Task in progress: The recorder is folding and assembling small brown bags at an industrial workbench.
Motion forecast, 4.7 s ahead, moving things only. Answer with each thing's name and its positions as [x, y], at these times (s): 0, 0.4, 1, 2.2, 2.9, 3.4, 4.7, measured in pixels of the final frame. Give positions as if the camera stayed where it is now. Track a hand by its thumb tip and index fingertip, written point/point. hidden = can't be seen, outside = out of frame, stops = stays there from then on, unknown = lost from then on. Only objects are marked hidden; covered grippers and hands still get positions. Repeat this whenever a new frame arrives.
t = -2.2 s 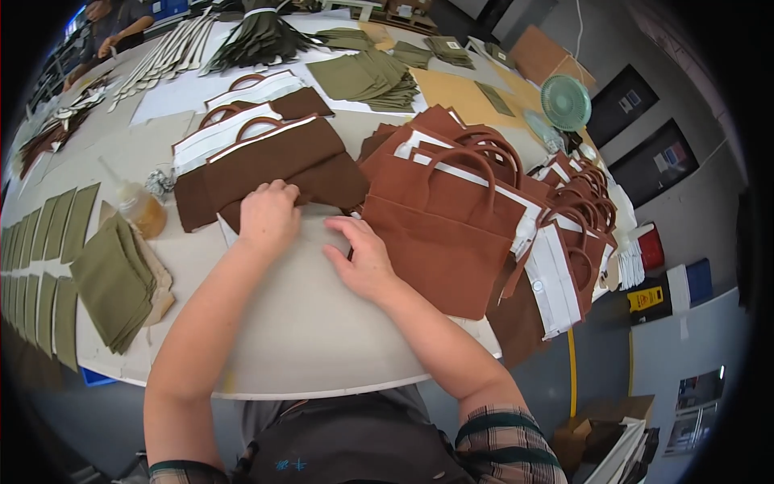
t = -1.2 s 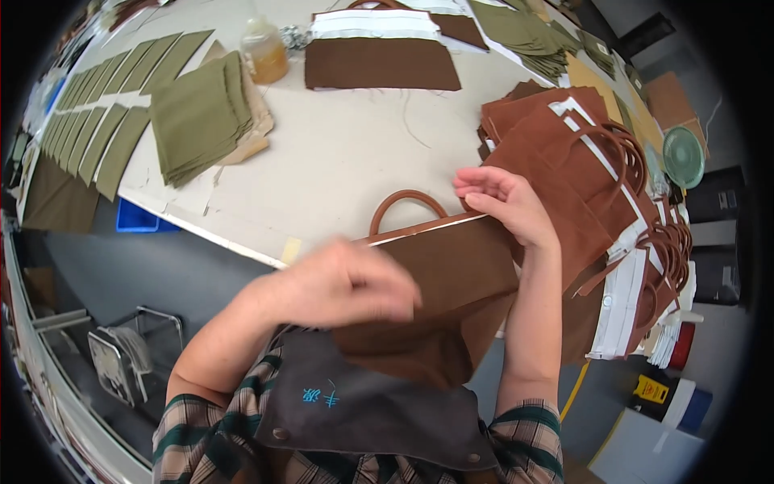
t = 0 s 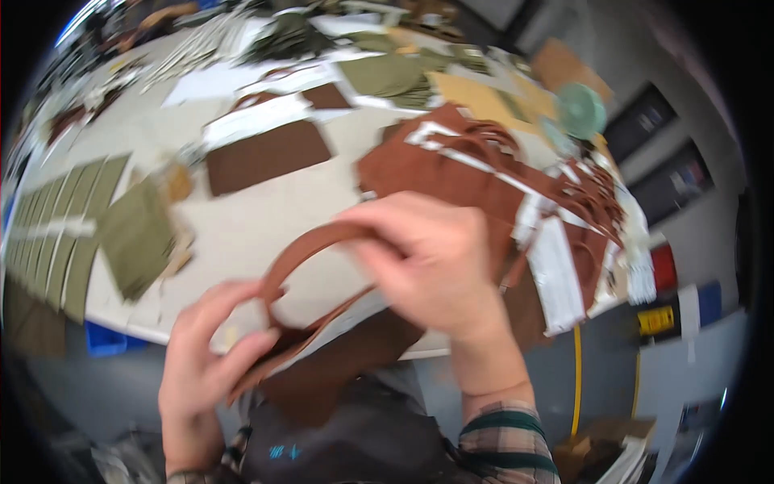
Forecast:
brown bag panel with handle and white interfacing: [333, 345] [329, 320] [319, 316] [322, 315] [270, 253] [269, 252] [281, 330]
left hand: [280, 346]/[276, 291] [296, 306]/[291, 254] [272, 298]/[274, 261] [279, 287]/[273, 289] [259, 319]/[266, 287] [289, 317]/[298, 288] [273, 287]/[266, 284]
right hand: [365, 239]/[360, 220] [377, 196]/[386, 203] [376, 199]/[385, 225] [409, 234]/[399, 239] [377, 231]/[357, 229] [364, 231]/[354, 229] [351, 313]/[349, 292]

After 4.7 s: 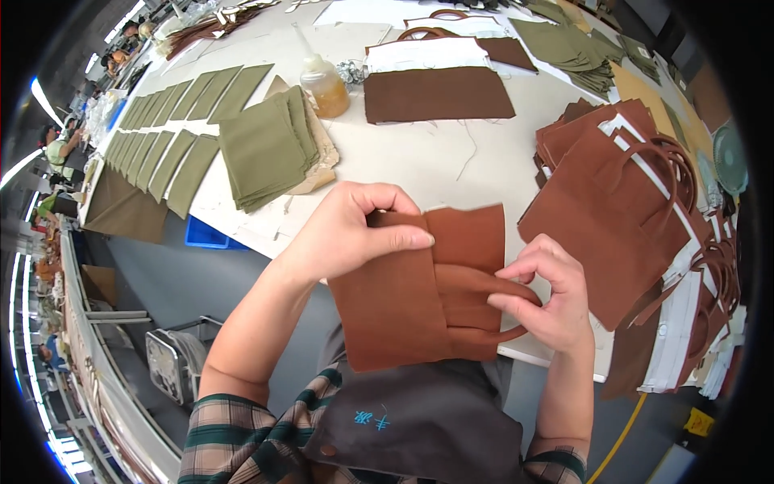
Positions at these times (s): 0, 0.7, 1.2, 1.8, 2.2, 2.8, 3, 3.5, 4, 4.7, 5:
brown bag panel with handle and white interfacing: [417, 290] [439, 306] [440, 306] [445, 262] [446, 245] [441, 250] [442, 249] [447, 244] [447, 241] [579, 235] [592, 235]
left hand: [426, 239]/[417, 233] [480, 311]/[468, 305] [482, 320]/[473, 311] [456, 204]/[467, 173] [484, 248]/[489, 200] [475, 265]/[473, 196] [461, 303]/[483, 253] [459, 342]/[480, 269] [459, 357]/[489, 266] [437, 122]/[427, 90] [430, 104]/[427, 101]
right hand: [497, 293]/[507, 270] [493, 322]/[501, 305] [490, 325]/[497, 312] [493, 183]/[502, 189] [502, 160]/[507, 162] [483, 194]/[487, 161] [485, 193]/[489, 167] [537, 264]/[551, 269] [546, 251]/[550, 235] [628, 161]/[641, 144] [631, 192]/[643, 173]

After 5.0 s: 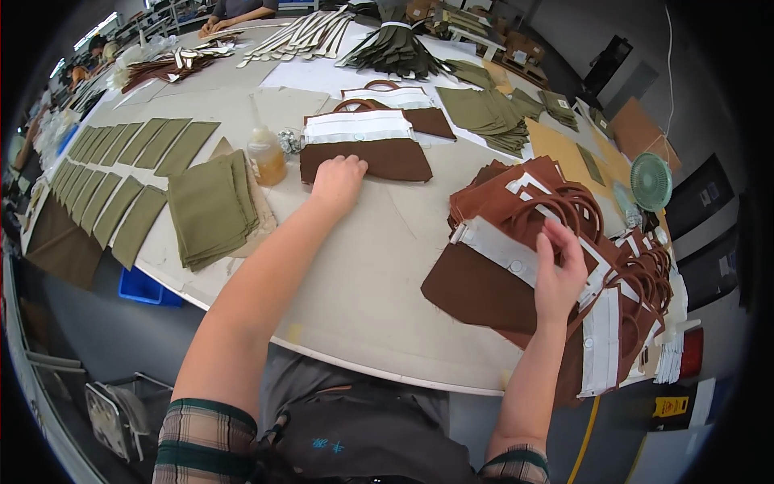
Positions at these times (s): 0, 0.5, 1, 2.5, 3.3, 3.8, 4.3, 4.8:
brown bag panel with handle and white interfacing: [363, 148] [364, 304] [347, 356] [349, 347] [359, 336] [358, 336] [354, 275] [357, 272]
left hand: [361, 176]/[358, 173] [346, 349]/[351, 342] [279, 314]/[282, 307] [367, 309]/[360, 298] [373, 281]/[370, 282] [377, 285]/[367, 285] [367, 193]/[356, 185] [379, 320]/[387, 278]
right hand: [538, 241]/[549, 223] [484, 249]/[456, 249] [394, 281]/[402, 256] [404, 295]/[420, 275] [401, 293]/[400, 289] [403, 294]/[398, 288] [428, 259]/[429, 238] [421, 259]/[431, 238]

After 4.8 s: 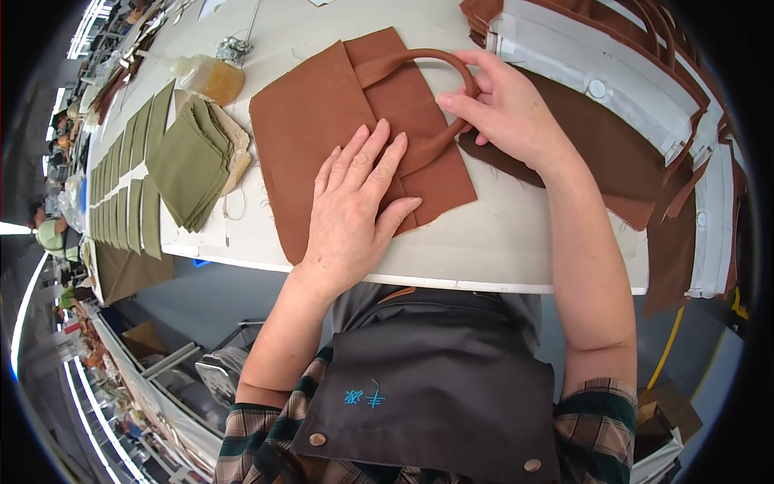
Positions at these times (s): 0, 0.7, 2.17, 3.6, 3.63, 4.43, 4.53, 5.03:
brown bag panel with handle and white interfacing: [360, 145] [358, 142] [603, 101] [587, 88] stops
brown bag panel with handle and white interfacing: outside outside outside outside outside [414, 222] [414, 220] [353, 212]
left hand: [413, 201]/[402, 140] [425, 224]/[402, 135] [485, 255]/[507, 207] outside [336, 22]/[340, 14] [351, 254]/[351, 244] [360, 259]/[359, 249] [257, 265]/[227, 219]

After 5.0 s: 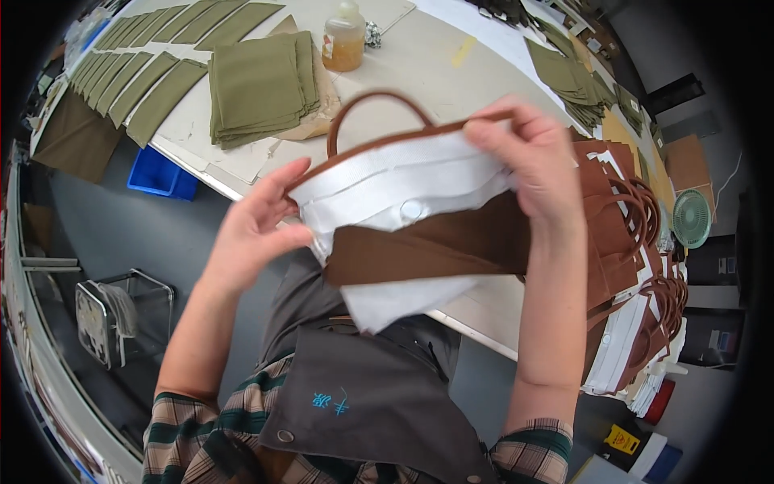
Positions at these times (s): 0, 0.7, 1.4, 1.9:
brown bag panel with handle and white interfacing: [417, 230] [393, 223] [403, 267] [396, 282]
left hand: [310, 221]/[305, 161] [407, 342]/[419, 344] [398, 244]/[389, 190] [413, 257]/[393, 242]
right hand: [471, 128]/[471, 120] [530, 240]/[522, 252] [504, 275]/[500, 254] [500, 279]/[494, 259]

